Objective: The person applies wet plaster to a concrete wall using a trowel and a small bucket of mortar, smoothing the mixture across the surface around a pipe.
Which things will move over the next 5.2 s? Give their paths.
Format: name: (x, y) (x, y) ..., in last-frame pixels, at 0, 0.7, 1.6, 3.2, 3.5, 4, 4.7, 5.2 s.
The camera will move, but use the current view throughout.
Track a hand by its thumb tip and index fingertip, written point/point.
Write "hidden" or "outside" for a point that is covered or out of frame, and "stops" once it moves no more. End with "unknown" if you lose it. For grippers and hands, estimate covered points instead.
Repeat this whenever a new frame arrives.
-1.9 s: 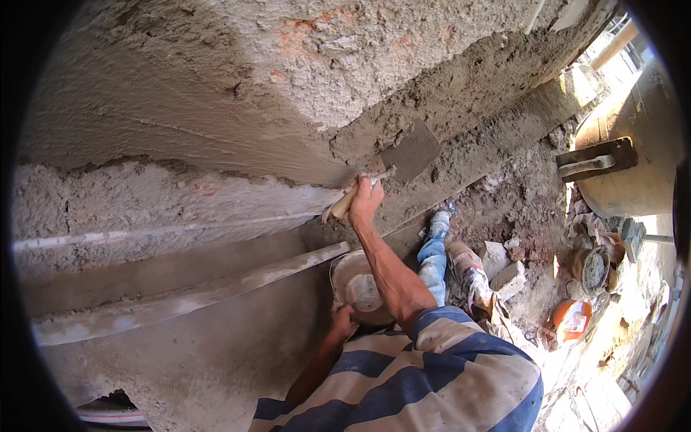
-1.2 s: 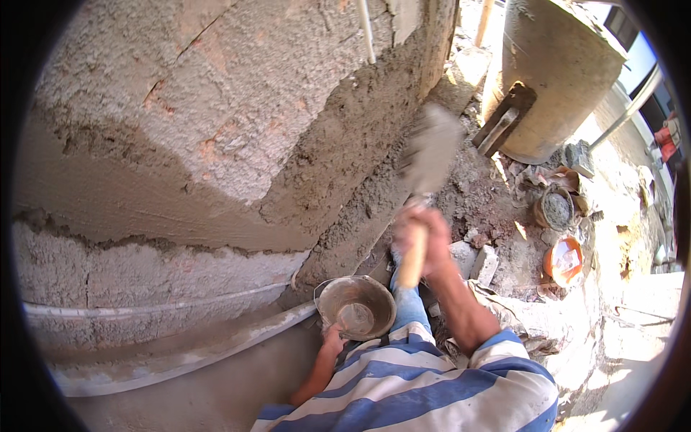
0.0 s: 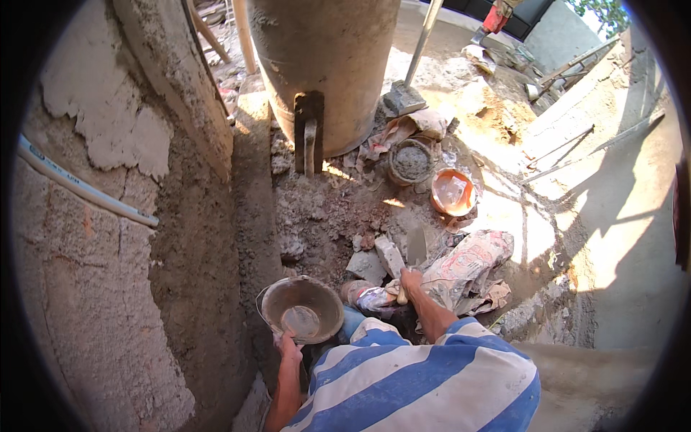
steel trowel with wooden handle: (413, 259) (419, 317) (413, 280) (378, 175) (314, 251) (271, 363) (276, 345) (322, 328)
small mortar bucket: (410, 163) (410, 163) (410, 163) (358, 218) (301, 301) (280, 386) (285, 378) (287, 379)
left hand: (292, 333)/(283, 325) (351, 335)/(354, 315) (295, 364)/(291, 360) (72, 267)/(46, 276) (259, 346)/(242, 335) (301, 380)/(291, 378) (286, 395)/(284, 392) outside
right hand: (401, 271)/(407, 276) (407, 329)/(407, 333) (403, 288)/(400, 293) (382, 191)/(383, 197) (319, 265)/(322, 271) (274, 372)/(276, 375) (287, 358)/(291, 358) (344, 334)/(351, 329)

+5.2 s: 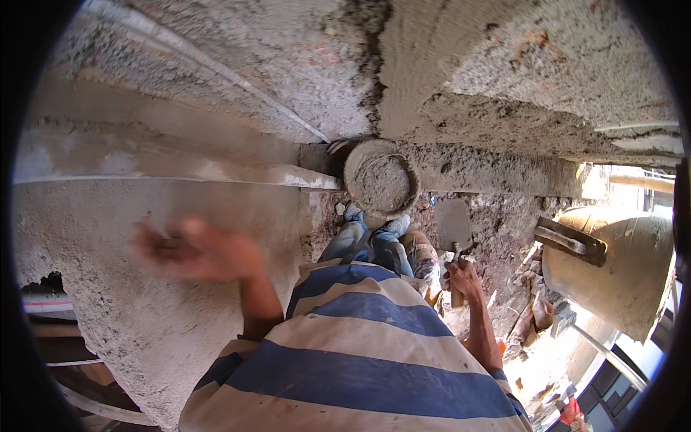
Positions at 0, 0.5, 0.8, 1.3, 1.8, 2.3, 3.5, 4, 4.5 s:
steel trowel with wooden handle: (455, 240) (414, 213) (415, 214) (387, 194) (389, 209) (481, 245) (406, 222) (374, 190) (393, 203)
left hand: (202, 211)/(146, 226) (152, 145)/(89, 154) (140, 142)/(78, 159) (354, 181)/(336, 148) (340, 173)/(327, 162) outside unknown
right hand: (448, 264)/(448, 268) (409, 234)/(411, 240) (413, 233)/(413, 227) (380, 217)/(377, 210) (394, 232)/(397, 228) (465, 262)/(457, 260) (401, 241)/(404, 244) (367, 210)/(369, 211) (388, 227)/(387, 229)

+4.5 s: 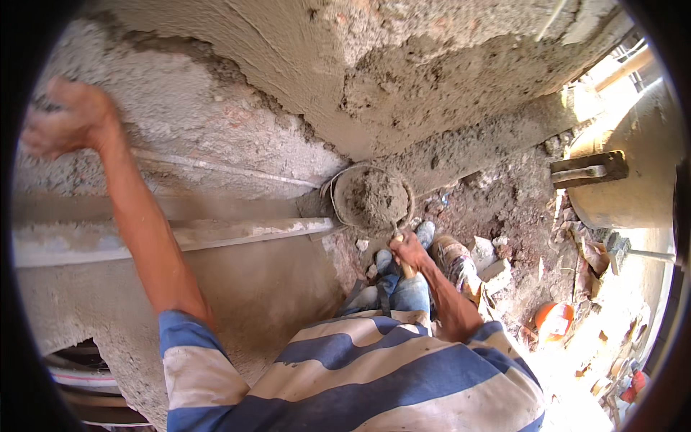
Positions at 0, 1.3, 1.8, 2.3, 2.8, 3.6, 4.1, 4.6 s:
steel trowel with wooden handle: (391, 216) (417, 216) (378, 211) (388, 218) (609, 319) (413, 171) (443, 111) (349, 146)
right hand: (395, 241)/(395, 243) (415, 243)/(420, 242) (376, 229)/(378, 227) (390, 241)/(394, 249) (586, 312)/(586, 308) (380, 187)/(380, 190) (406, 121)/(403, 127) (308, 165)/(307, 169)

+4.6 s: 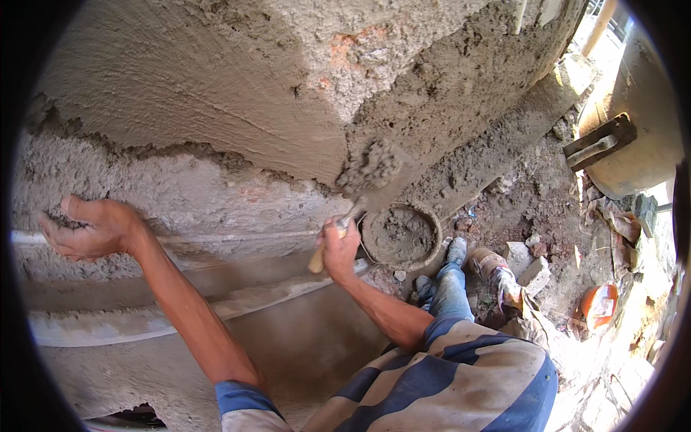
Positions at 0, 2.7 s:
steel trowel with wooden handle: (365, 194) (470, 227)
left hand: (65, 191)/(44, 211) (70, 183)/(49, 196)
right hand: (329, 222)/(329, 225) (468, 257)/(464, 261)

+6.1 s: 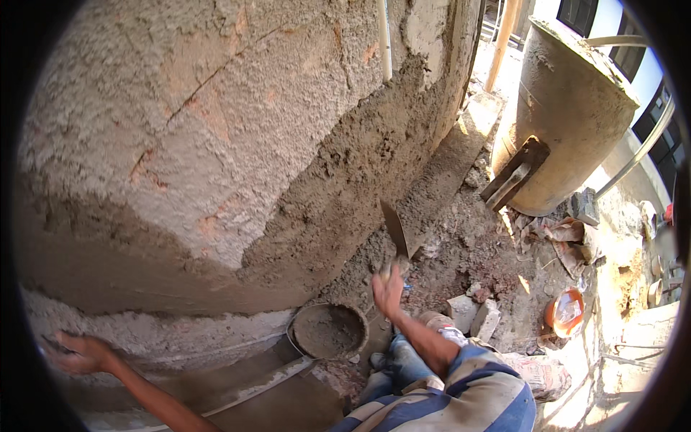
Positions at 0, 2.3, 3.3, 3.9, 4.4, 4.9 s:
steel trowel with wooden handle: (396, 243) (492, 302) (387, 313) (358, 310) (376, 339) (352, 337)
right hand: (376, 274)/(388, 261) (475, 322)/(478, 327) (413, 326)/(416, 321) (384, 337)/(390, 324) (384, 350)/(391, 340) (378, 358)/(384, 347)

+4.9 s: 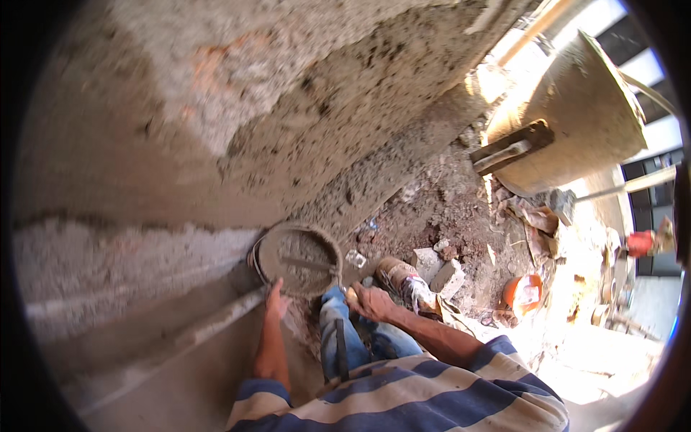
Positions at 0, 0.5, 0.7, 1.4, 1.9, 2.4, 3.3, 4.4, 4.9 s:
steel trowel with wooden handle: (324, 271) (375, 259) (367, 288) (440, 321) (423, 335) (419, 332) (614, 323) (398, 288) (513, 269)
small mortar bucket: (298, 260) (329, 259) (363, 284) (425, 318) (436, 321) (441, 325) (346, 288) (415, 272) (423, 251)
left hand: (283, 280)/(282, 278) (311, 278)/(303, 267) (336, 300)/(328, 282) (388, 328)/(387, 304) (400, 325)/(401, 300) (402, 331)/(406, 305) (317, 303)/(301, 284) (379, 286)/(377, 262) (386, 266)/(380, 241)
right hand: (350, 300)/(357, 288) (396, 277)/(400, 274) (381, 308)/(383, 305) (443, 339)/(446, 334) (441, 344)/(436, 348) (427, 356)/(427, 351) (602, 312)/(599, 311) (403, 309)/(406, 313) (503, 292)/(500, 293)

